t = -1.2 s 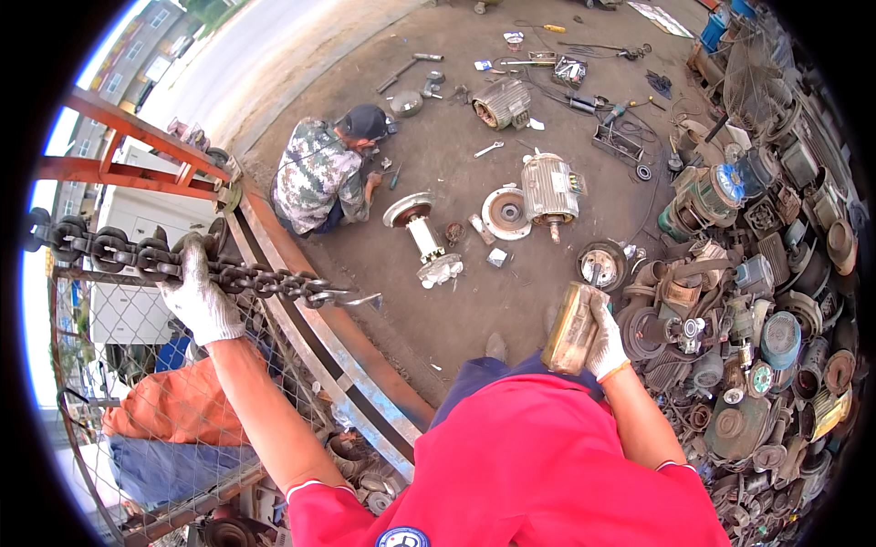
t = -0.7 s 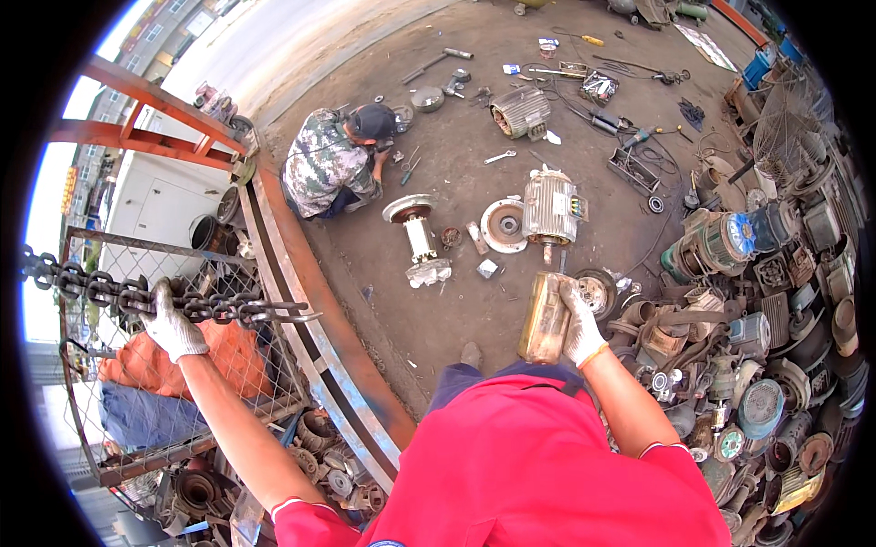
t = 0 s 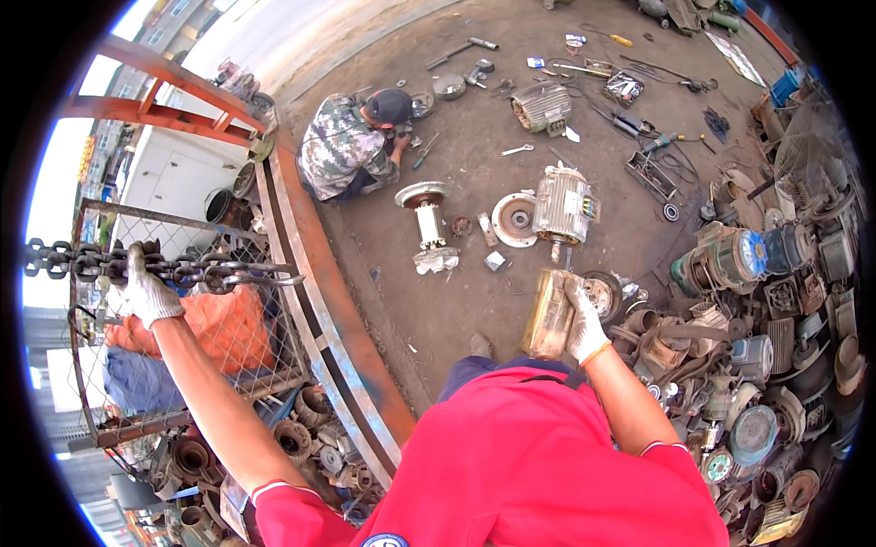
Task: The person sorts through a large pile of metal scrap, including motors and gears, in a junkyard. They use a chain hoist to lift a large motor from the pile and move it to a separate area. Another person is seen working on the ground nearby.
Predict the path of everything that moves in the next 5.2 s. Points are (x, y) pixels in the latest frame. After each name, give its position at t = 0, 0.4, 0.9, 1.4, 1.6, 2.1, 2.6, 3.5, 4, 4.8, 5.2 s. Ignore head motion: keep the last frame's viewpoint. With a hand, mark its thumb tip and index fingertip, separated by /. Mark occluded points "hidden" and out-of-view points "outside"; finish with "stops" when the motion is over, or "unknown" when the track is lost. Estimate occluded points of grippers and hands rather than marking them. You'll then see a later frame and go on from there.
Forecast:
heavy steel chain with hooks: (162, 268) (155, 260) (137, 236) (135, 230) (141, 234) (126, 226) (129, 243) (127, 356) (211, 530) hidden hidden
yellowish tape-wrapped control box: (549, 315) (543, 323) (531, 336) (510, 306) (480, 297) (481, 293) (512, 284) (502, 292) (448, 288) (478, 289) (535, 273)
left hand: (135, 243)/(136, 249) (121, 229)/(116, 232) (112, 204)/(104, 205) (110, 205)/(121, 200) (111, 215)/(122, 208) (173, 217)/(172, 212) (174, 240)/(168, 236) (179, 329)/(165, 333) (227, 500)/(216, 487) (403, 415)/(410, 416) (395, 334)/(400, 337)
right hand: (568, 283)/(556, 279) (564, 293)/(554, 288) (554, 305)/(543, 299) (523, 283)/(510, 276) (480, 308)/(480, 275) (472, 305)/(480, 272) (510, 290)/(514, 267) (502, 296)/(502, 275) (445, 299)/(445, 276) (471, 295)/(474, 273) (527, 278)/(535, 262)

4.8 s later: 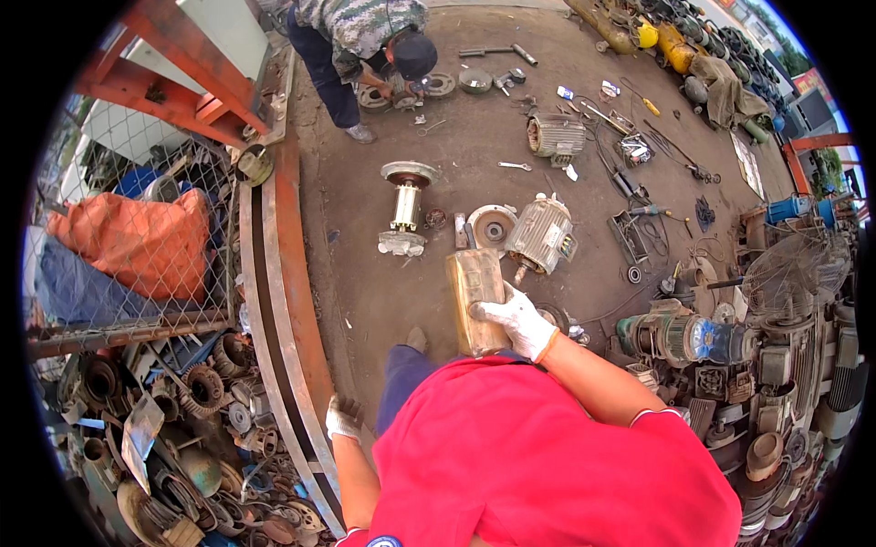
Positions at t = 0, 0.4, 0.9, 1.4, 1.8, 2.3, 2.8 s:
yellowish tape-wrapped control box: (478, 301) (535, 302) (524, 344) (521, 333) (511, 291) (471, 300) (412, 322)
left hand: (334, 396)/(341, 400) (348, 310)/(350, 314) (376, 256)/(375, 262) (389, 255)/(387, 258) (344, 303)/(344, 307) (366, 392)/(369, 392) (388, 367)/(388, 352)
right hand: (475, 308)/(474, 282) (530, 307)/(535, 291) (522, 342)/(533, 337) (520, 333)/(530, 324) (509, 297)/(511, 283) (469, 307)/(467, 285) (409, 333)/(409, 305)

